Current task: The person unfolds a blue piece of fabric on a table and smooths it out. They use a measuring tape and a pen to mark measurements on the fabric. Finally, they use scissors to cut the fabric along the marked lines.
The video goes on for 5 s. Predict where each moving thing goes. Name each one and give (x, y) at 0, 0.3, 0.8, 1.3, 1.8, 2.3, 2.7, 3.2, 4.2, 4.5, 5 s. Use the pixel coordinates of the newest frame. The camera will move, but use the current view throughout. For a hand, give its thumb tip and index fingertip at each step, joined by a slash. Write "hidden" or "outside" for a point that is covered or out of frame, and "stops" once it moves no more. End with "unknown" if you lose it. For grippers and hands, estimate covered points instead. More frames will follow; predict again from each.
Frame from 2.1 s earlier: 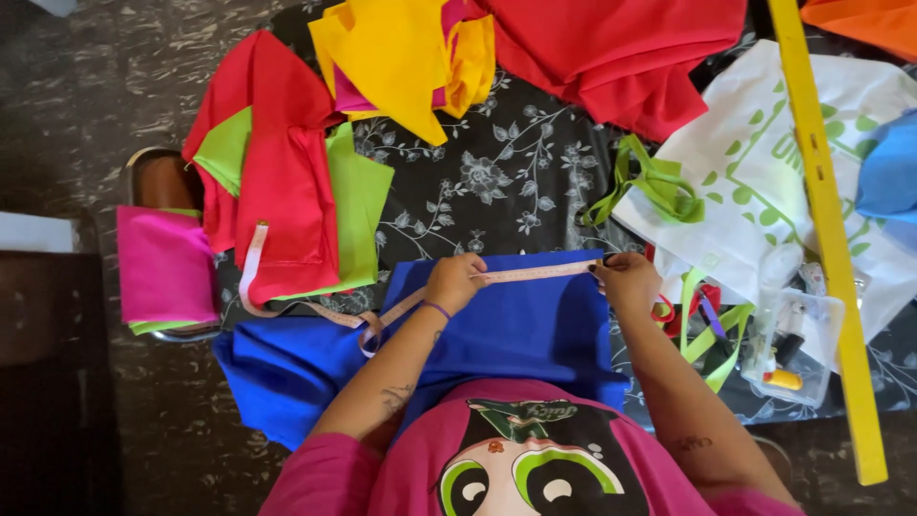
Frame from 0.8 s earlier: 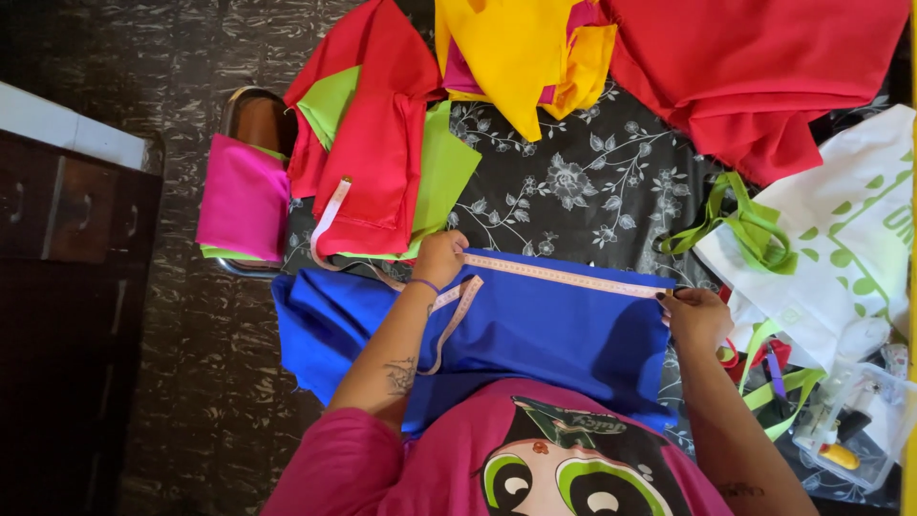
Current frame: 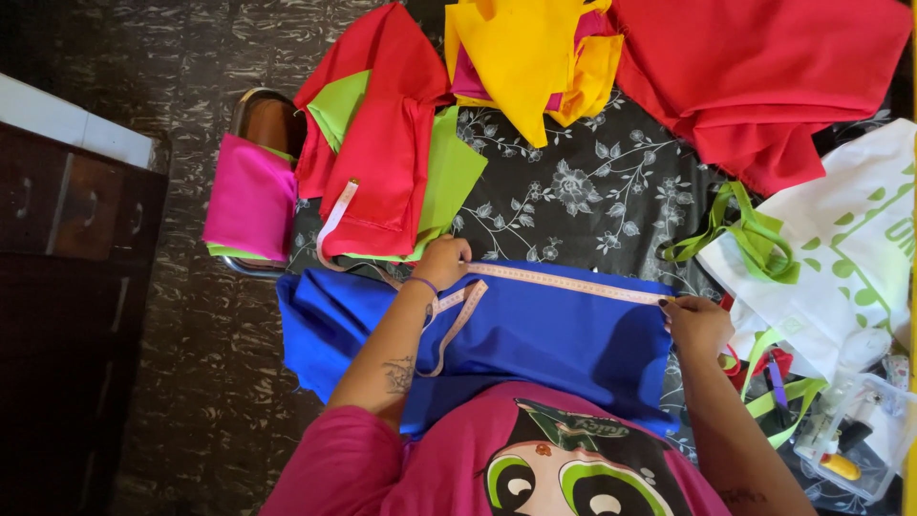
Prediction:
royal blue fabric: (494, 340) (494, 340) (509, 345) (513, 343) (512, 339) (511, 339) (510, 340) (544, 328) (495, 369) (501, 398) (553, 331)
pale pink measuring tape: (480, 268) (479, 284) (492, 294) (500, 280) (499, 265) (508, 265) (515, 268) (496, 283) hidden hidden (671, 480)
left hand: (465, 266)/(468, 260) (483, 271)/(477, 266) (491, 279)/(490, 276) (501, 256)/(493, 261) (495, 262)/(495, 258) (497, 259)/(500, 257) (503, 255)/(505, 259) (484, 251)/(485, 253) outside outside (463, 194)/(465, 194)
right hand: (665, 307)/(671, 304) (675, 306)/(683, 309) (722, 329)/(727, 336) (716, 320)/(723, 325) (719, 314)/(727, 315) (718, 314)/(727, 313) (720, 319)/(724, 316) (802, 310)/(814, 307) unknown

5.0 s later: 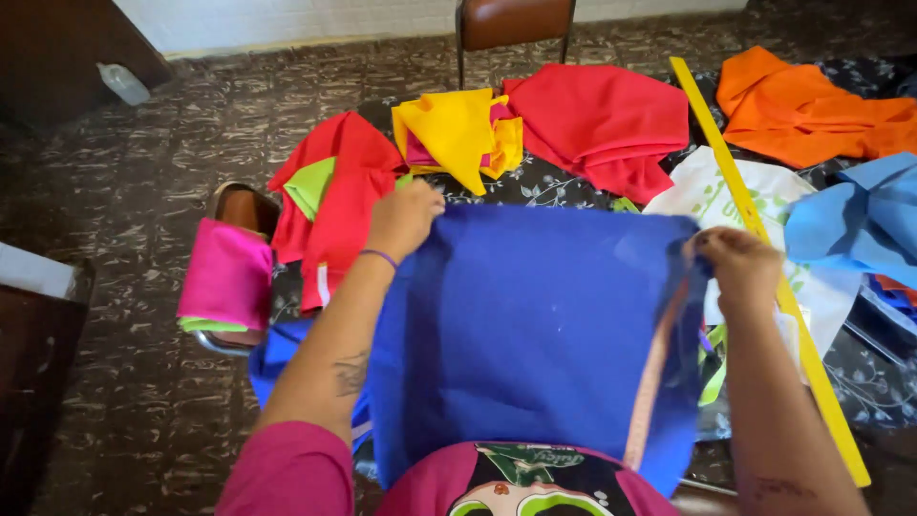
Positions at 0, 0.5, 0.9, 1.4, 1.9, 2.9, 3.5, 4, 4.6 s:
royal blue fabric: (523, 330) (482, 354) (492, 356) (487, 335) stops
pale pink measuring tape: (645, 401) (598, 356) (608, 341) (611, 352) (546, 408) (463, 317) (475, 327) (465, 334) (463, 334)
left hand: (440, 206)/(440, 208) (447, 230)/(449, 231) (533, 261)/(531, 243) (632, 315)/(618, 277) (439, 422)/(432, 423) (395, 307)/(388, 299) (471, 332)/(465, 320) (456, 328)/(456, 328) (449, 330)/(456, 333)
right hand: (699, 242)/(702, 234) (614, 254)/(620, 251) (622, 235)/(628, 230) (635, 268)/(629, 258) outside (636, 342)/(645, 342) (637, 346)/(644, 346) (642, 343)/(649, 340) (670, 336)/(670, 331)

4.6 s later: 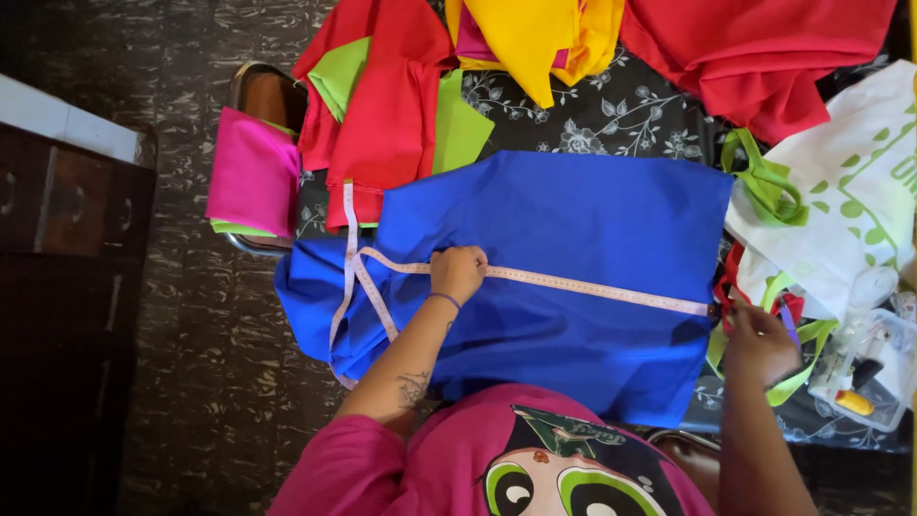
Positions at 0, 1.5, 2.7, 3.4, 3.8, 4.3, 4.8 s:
pale pink measuring tape: (494, 271) (495, 272) (494, 270) (495, 276) (497, 277) (511, 218) (506, 198)
purple pen: (789, 324) (538, 266) (532, 255) (671, 284) (697, 294) (748, 244) (746, 208)
left hand: (479, 264)/(486, 269) (490, 265)/(488, 263) (484, 263)/(488, 263) (489, 272)/(490, 270) (487, 272)/(488, 269) (489, 214)/(491, 210) (494, 194)/(492, 188)
right hand: (743, 314)/(745, 308) (538, 255)/(523, 237) (507, 255)/(503, 259) (652, 295)/(663, 278) (692, 316)/(706, 312) (725, 247)/(730, 249) (711, 224)/(741, 225)

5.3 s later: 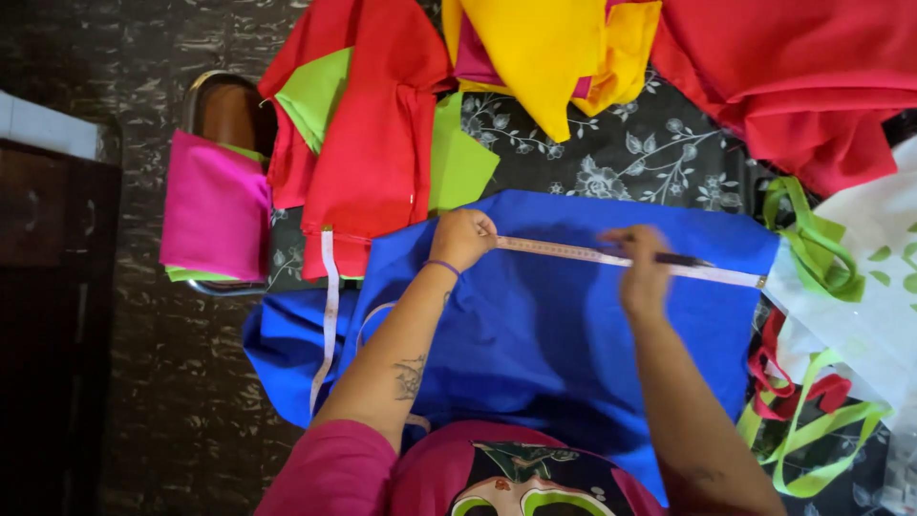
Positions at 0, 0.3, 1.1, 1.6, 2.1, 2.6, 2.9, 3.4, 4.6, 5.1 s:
royal blue fabric: (523, 322) (523, 322) (523, 322) (523, 322) (523, 322) (519, 328) (516, 322) (537, 359) (577, 343) (498, 315)
pale pink measuring tape: (509, 244) (509, 243) (509, 244) (547, 348) (480, 428) (470, 386) (477, 374) (529, 390) hidden (799, 310)
purple pen: (673, 259) (566, 226) (568, 227) (595, 327) (727, 404) (701, 514) (688, 493) hidden hidden outside
left hand: (497, 241)/(493, 233) (498, 240)/(494, 233) (497, 241)/(493, 237) (533, 356)/(532, 349) (408, 415)/(409, 412) (353, 451)/(330, 401) (322, 424)/(317, 429) (144, 345)/(156, 345) (181, 312)/(177, 314) outside
right hand: (627, 233)/(608, 237) (520, 222)/(522, 224) (523, 221)/(529, 221) (569, 342)/(578, 315) (703, 400)/(716, 396) (677, 495)/(692, 511) (665, 485)/(682, 494) (837, 472)/(873, 454) outside outside

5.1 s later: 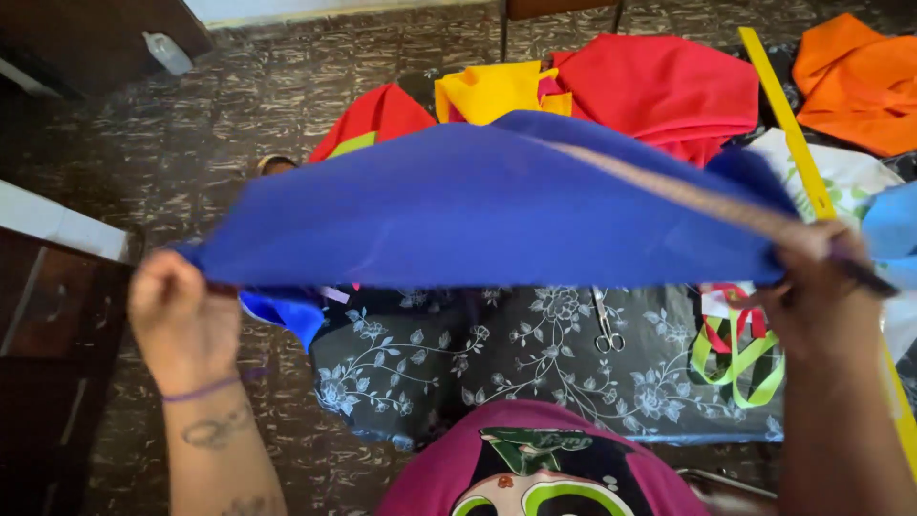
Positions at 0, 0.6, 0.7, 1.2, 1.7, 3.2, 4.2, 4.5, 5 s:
royal blue fabric: (502, 215) (500, 272) (500, 272) (496, 268) (507, 280) stops
pale pink measuring tape: (666, 188) (535, 277) (535, 274) (524, 265) (576, 291) (510, 377) (465, 374) stops
purple pen: (860, 275) (630, 362) (626, 358) (637, 331) (735, 365) (697, 373) (699, 374) (699, 371) (527, 361)
left hand: (189, 264)/(183, 271) (347, 350)/(344, 347) (353, 356)/(348, 353) (348, 383)/(344, 377) (334, 386)/(333, 381) (508, 378)/(509, 382) (460, 372)/(447, 385) stops
right hand: (784, 295)/(781, 269) (626, 358)/(630, 351) (619, 351)/(628, 351) (616, 334)/(634, 334) (715, 364)/(739, 365) (686, 375)/(695, 370) (687, 377)/(710, 370) (690, 374)/(713, 369) (499, 364)/(497, 359)

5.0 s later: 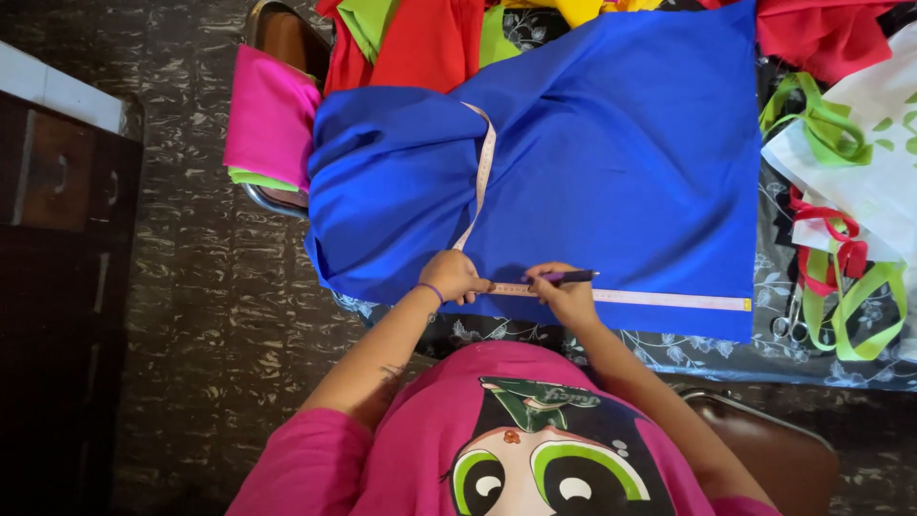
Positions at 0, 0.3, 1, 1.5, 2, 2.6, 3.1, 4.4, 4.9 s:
pale pink measuring tape: (502, 288) (502, 290) (500, 289) (501, 290) (500, 289) (485, 323) (498, 323) (499, 233) (500, 233)
purple pen: (566, 277) (563, 278) (564, 283) (557, 288) (624, 292) (707, 306) (757, 335) (768, 260) (588, 219)
left hand: (490, 288)/(479, 293) (489, 288)/(479, 294) (489, 289)/(478, 294) (490, 289)/(479, 294) (489, 288)/(478, 293) (479, 331)/(472, 324) (487, 326)/(483, 320) (491, 229)/(478, 230) (491, 231)/(481, 230)
right hand: (533, 278)/(531, 272) (529, 283)/(527, 274) (530, 288)/(528, 282) (527, 297)/(523, 291) (603, 277)/(598, 265) (703, 311)/(697, 299) (750, 331)/(744, 319) (752, 246)/(789, 250) (557, 220)/(550, 212)

